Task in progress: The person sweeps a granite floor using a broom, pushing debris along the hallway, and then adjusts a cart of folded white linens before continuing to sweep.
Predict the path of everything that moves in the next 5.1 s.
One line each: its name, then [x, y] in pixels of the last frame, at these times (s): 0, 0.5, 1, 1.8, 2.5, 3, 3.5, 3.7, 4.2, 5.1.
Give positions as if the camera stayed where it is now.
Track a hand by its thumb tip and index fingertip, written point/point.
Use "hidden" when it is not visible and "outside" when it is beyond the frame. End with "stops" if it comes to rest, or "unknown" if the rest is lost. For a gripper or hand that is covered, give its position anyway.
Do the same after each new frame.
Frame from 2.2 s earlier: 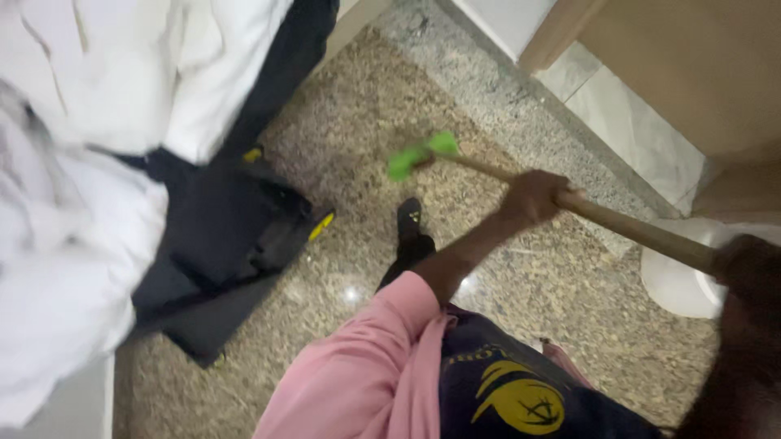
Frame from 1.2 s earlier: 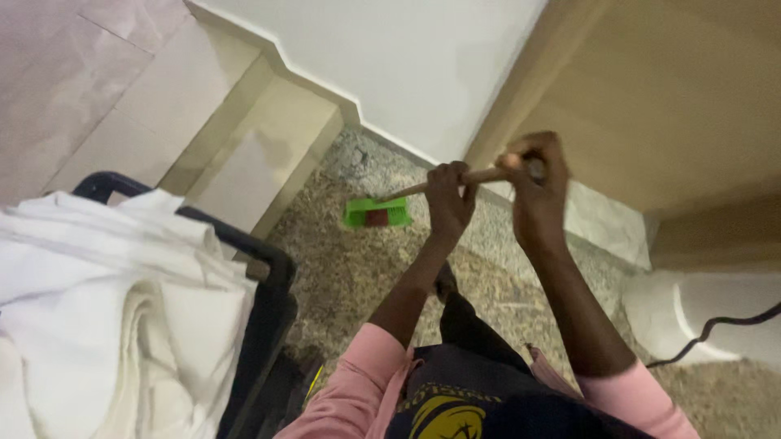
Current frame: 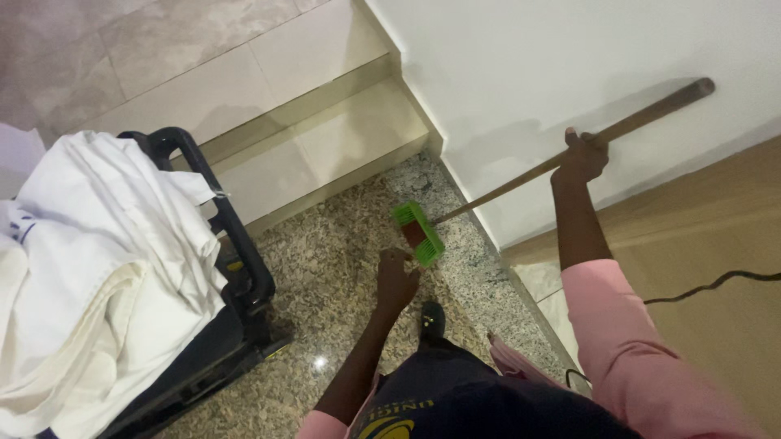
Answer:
green broom with wooden handle: [531, 174] [413, 225] stops
black cart with white linens: [122, 299] [122, 299] [122, 299] outside outside outside outside outside outside outside
left hand: [419, 269]/[408, 259] [396, 277]/[384, 267] [288, 333]/[292, 328] [142, 432]/[145, 401] outside outside outside outside outside outside
right hand: [573, 132]/[586, 132] [446, 198]/[450, 201] [296, 175]/[310, 167] [150, 163]/[137, 147] [18, 220]/[18, 208] outside outside outside outside outside

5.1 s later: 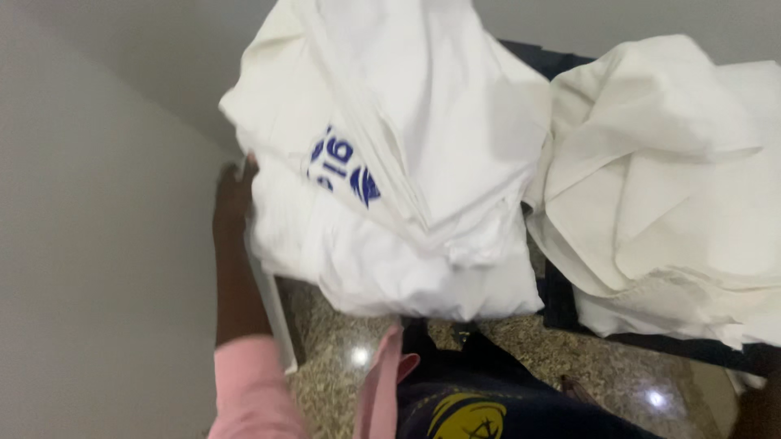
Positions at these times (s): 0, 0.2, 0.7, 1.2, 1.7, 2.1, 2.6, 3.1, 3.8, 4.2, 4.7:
black cart with white linens: [525, 195] [538, 199] [552, 208] [547, 207] [536, 184] [504, 200] [469, 172] [373, 250] stops
left hand: [264, 163]/[238, 161] [282, 186]/[265, 185] [301, 204]/[293, 203] [269, 170]/[255, 169] [284, 192]/[276, 192] [303, 197]/[297, 195] [365, 272]/[369, 274] [427, 363]/[430, 373] outside outside outside
right hand: [777, 315]/[767, 301] [773, 329]/[764, 314] outside/[775, 327] [778, 361]/[768, 343] [773, 340]/[762, 322] [770, 348]/[759, 322] [735, 365]/[717, 342] [502, 409]/[518, 400] outside outside outside

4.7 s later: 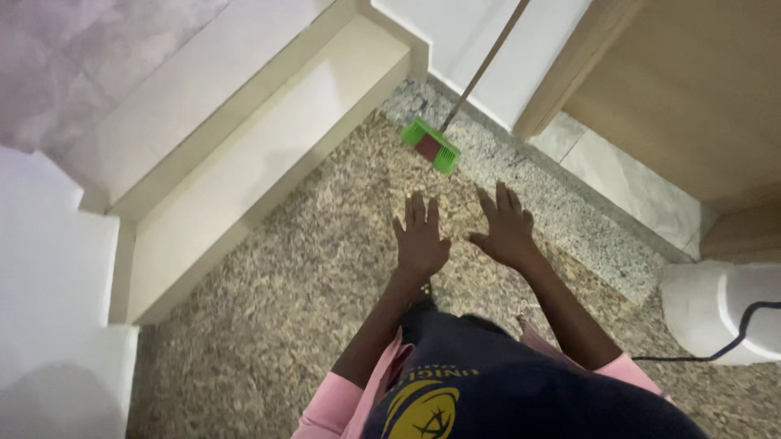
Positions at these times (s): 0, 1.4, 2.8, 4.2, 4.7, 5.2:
green broom with wooden handle: [478, 73] outside [351, 270] [155, 354] [171, 434] [129, 387]
left hand: [449, 242]/[431, 198] [467, 94]/[426, 80] [355, 201]/[349, 203] [198, 274]/[194, 271] [226, 348]/[222, 351] [192, 302]/[198, 309]
right hand: [466, 239]/[481, 189] outside [326, 252]/[362, 243] [14, 351]/[94, 324] [68, 428]/[100, 421] outside/[30, 422]

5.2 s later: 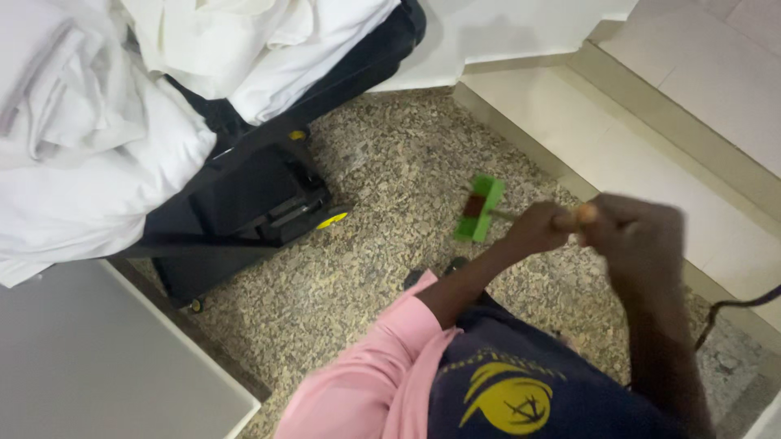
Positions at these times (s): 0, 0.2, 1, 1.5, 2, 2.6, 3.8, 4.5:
green broom with wooden handle: [519, 219] [518, 191] [518, 142] [522, 110] [539, 105] [584, 135] [596, 196] [583, 264]
left hand: [568, 228]/[558, 233] [572, 208]/[565, 207] [538, 202]/[534, 199] [536, 179]/[535, 174] [535, 176]/[535, 174] [567, 234]/[566, 227] [562, 282]/[566, 278] [559, 309]/[561, 306]
right hand: [587, 199]/[581, 227] [684, 158]/[661, 212] [633, 108]/[617, 139] [692, 64]/[649, 109] [690, 74]/[649, 105] [755, 90]/[698, 135] outside/[708, 267] [716, 348]/[692, 352]

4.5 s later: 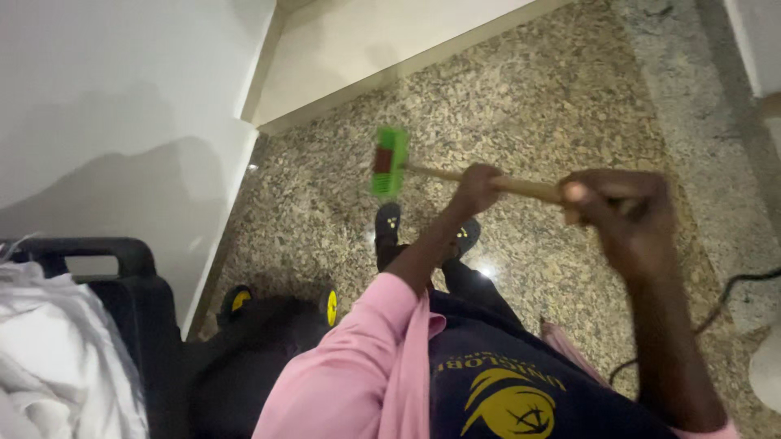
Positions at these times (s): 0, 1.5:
green broom with wooden handle: [459, 177] [540, 305]
left hand: [502, 190]/[499, 187] [592, 300]/[586, 291]
right hand: [571, 184]/[566, 198] outside

